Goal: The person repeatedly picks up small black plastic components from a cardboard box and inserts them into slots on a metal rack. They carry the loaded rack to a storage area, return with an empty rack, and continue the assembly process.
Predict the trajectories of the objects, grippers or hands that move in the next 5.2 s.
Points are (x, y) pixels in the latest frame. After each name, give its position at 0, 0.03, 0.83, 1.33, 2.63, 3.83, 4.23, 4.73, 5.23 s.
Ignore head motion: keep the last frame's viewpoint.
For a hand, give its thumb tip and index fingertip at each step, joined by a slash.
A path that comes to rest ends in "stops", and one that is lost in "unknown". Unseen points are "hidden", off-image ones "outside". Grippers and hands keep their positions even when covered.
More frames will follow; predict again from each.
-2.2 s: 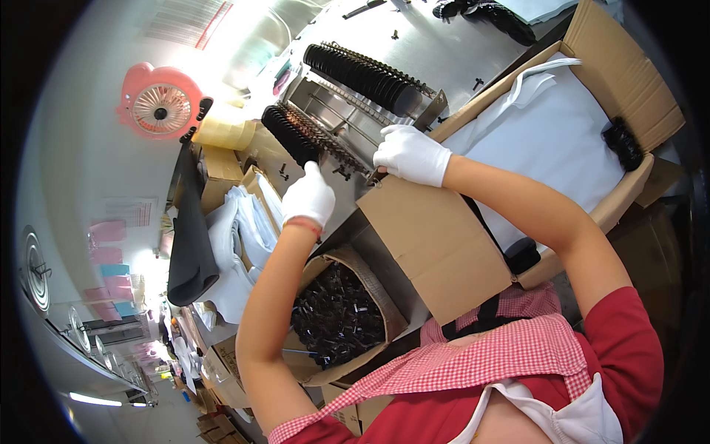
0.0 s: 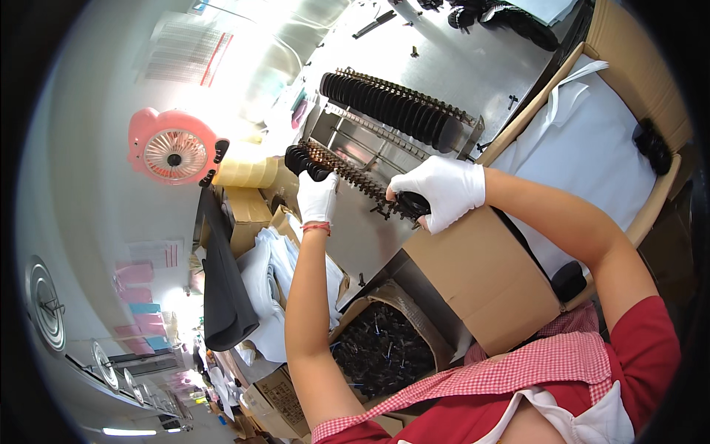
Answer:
stack of dark lenses: (413, 203) (413, 204) (409, 199) (422, 209) (571, 268) (560, 267) stops
stack of dark lenses: (388, 110) (388, 110) (388, 110) (388, 110) (388, 110) (388, 110) (377, 103) (373, 98) (362, 103)
left hand: (333, 170)/(311, 172) (334, 171)/(317, 174) (365, 198)/(357, 188) (316, 162)/(303, 155) (571, 265)/(558, 249) (436, 124)/(384, 117) (443, 127)/(439, 137) (415, 133)/(394, 127) (409, 123)/(393, 118)
right hand: (430, 217)/(396, 199) (431, 217)/(396, 199) (406, 216)/(382, 181) (430, 227)/(406, 205) (584, 253)/(580, 251) (442, 207)/(421, 200) (429, 213)/(410, 215) (429, 168)/(433, 131) (439, 172)/(436, 133)

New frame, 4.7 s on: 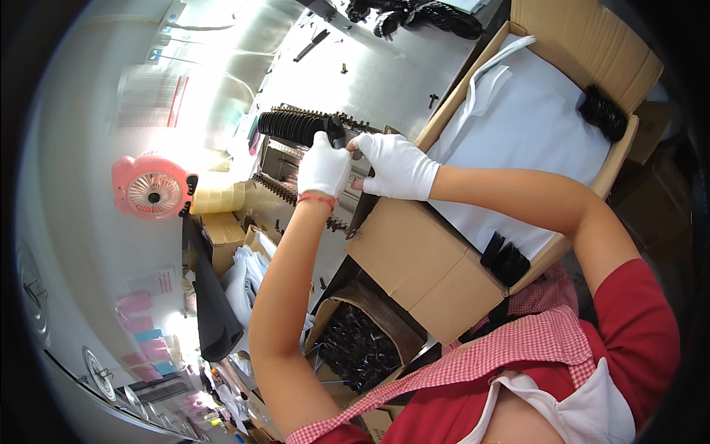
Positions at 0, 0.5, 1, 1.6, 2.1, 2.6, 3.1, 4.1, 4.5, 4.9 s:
stack of dark lenses: (300, 129) (292, 134) (293, 139) (342, 186) (328, 160) (329, 170) (320, 154) (324, 178) (316, 169) (411, 243)
left hand: (342, 152)/(325, 149) (335, 144)/(324, 140) (314, 156)/(289, 150) (316, 132)/(305, 128) (305, 164)/(313, 159) (304, 124)/(298, 129) (298, 148)/(291, 150) (265, 129)/(261, 122) (301, 156)/(309, 153) (406, 231)/(414, 210)
right hand: (352, 184)/(352, 150) (363, 185)/(357, 149) (349, 184)/(331, 171) (354, 190)/(341, 179) (326, 185)/(309, 153) (338, 185)/(324, 177) (314, 172)/(308, 140) (332, 186)/(316, 177) (315, 186)/(300, 143) (444, 220)/(426, 183)

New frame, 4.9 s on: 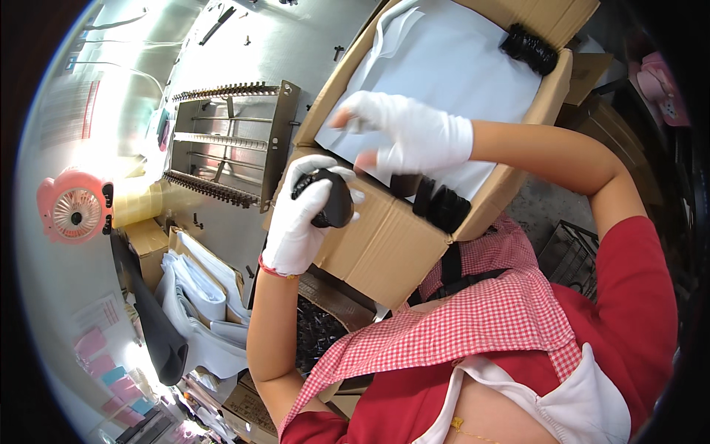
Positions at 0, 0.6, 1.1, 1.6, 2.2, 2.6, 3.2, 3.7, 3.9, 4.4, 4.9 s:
slotted metal rack: (233, 144) (233, 144) (233, 144) (233, 144) (152, 160) (161, 261) (156, 311) (183, 309) (239, 353) (278, 363) (290, 349)
stack of dark lenses: (326, 198) (386, 155) (426, 194) (422, 195) stops
thin metal rod: hidden hidden hidden hidden hidden hidden hidden (164, 271) (237, 199) (298, 285) (331, 27)
left hand: (317, 184)/(325, 162) (405, 161)/(390, 153) (424, 164)/(421, 169) (454, 166)/(438, 168) (255, 182)/(191, 226) (179, 299)/(117, 302) (201, 300)/(173, 367) (230, 320)/(192, 366) (264, 365)/(215, 375) (298, 375)/(254, 370) (300, 380)/(258, 364)
right hand: (362, 168)/(335, 131) (430, 194)/(422, 183) (438, 210)/(447, 185) (302, 125)/(287, 116) (161, 151)/(179, 138) (208, 225)/(226, 173) (112, 275)/(109, 263) (115, 260)/(127, 246) (169, 104)/(181, 110) (224, 298)/(234, 292) outside

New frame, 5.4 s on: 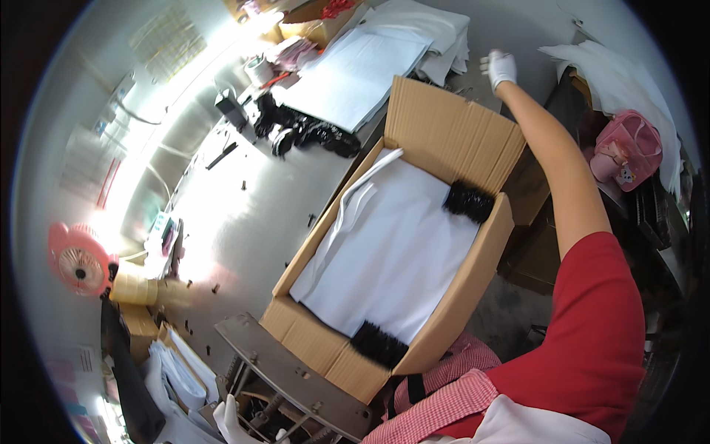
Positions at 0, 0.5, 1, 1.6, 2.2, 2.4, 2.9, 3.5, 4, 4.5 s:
slotted metal rack: (283, 394) (370, 327) (539, 356) (540, 360) (539, 372) (539, 372) (539, 372) hidden hidden hidden
slotted metal rack: hidden hidden hidden (544, 362) (544, 362) (536, 363) (529, 362) (543, 375) (182, 285) (181, 284)
left hand: (282, 430)/(230, 396) (330, 359)/(316, 294) outside (516, 385)/(529, 377) (470, 387)/(472, 376) (452, 383)/(451, 374) (473, 386)/(474, 378) (587, 337)/(606, 302) (96, 297)/(108, 299) (184, 333)/(191, 322)
right hand: (489, 43)/(487, 54) (462, 181)/(450, 152) (529, 380)/(540, 363) (529, 357)/(533, 358) (527, 360)/(537, 363) (530, 363)/(536, 369) (526, 365)/(526, 365) (526, 356)/(527, 373) (128, 197)/(139, 223) (208, 275)/(202, 271)

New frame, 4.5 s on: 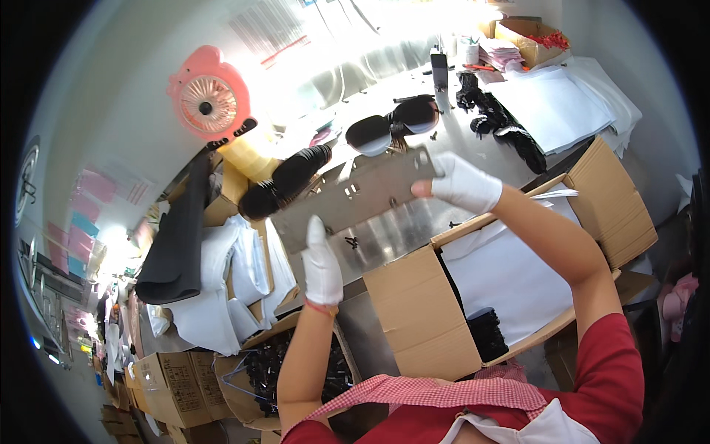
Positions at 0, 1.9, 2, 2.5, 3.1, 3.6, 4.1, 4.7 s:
slotted metal rack: (349, 178) (347, 196) stops
stack of dark lenses: (415, 114) (396, 139) (393, 144) (375, 133) (383, 133) (397, 236) (392, 242) (401, 239)
stack of dark lenses: (369, 133) (368, 171) stops
left hand: (321, 224)/(330, 218) (403, 238)/(401, 226) (403, 244)/(402, 229) (403, 229)/(394, 217) (409, 237)/(406, 224) (409, 240)/(410, 225) (383, 221)/(386, 218) (416, 242)/(412, 227)
right hand: (411, 185)/(395, 179) (409, 175)/(396, 151) (405, 181)/(388, 155) (404, 164)/(386, 153) (391, 148)/(380, 127) (392, 146)/(371, 133) (391, 195)/(389, 193) (371, 137)/(362, 121)

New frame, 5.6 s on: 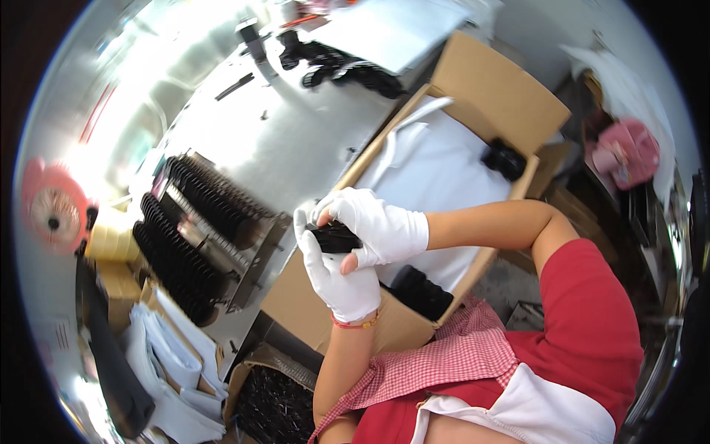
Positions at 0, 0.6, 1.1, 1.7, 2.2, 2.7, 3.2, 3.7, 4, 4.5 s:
stack of dark lenses: (333, 236) (479, 148) (482, 148) stops
stack of dark lenses: (209, 200) (209, 200) (209, 200) (199, 197) (231, 246) (254, 247) (243, 245) (229, 237) (234, 241) (229, 224)
left hand: (300, 237)/(311, 203) (435, 247)/(428, 218) (237, 241)/(202, 219) (259, 216)/(247, 223) (241, 252)/(234, 252) (230, 206)/(192, 196) (201, 208)/(190, 204) (193, 203)/(183, 202) (211, 180)/(176, 174) (192, 198)/(175, 195)
right hand: (340, 270)/(324, 220) (473, 154)/(469, 144) (448, 154)/(451, 144) (282, 304)/(246, 286) (235, 287)/(208, 231) (261, 262)/(237, 248) (251, 259)/(225, 238) (230, 258)/(217, 229) (244, 255)/(230, 243) (219, 246)/(219, 205)

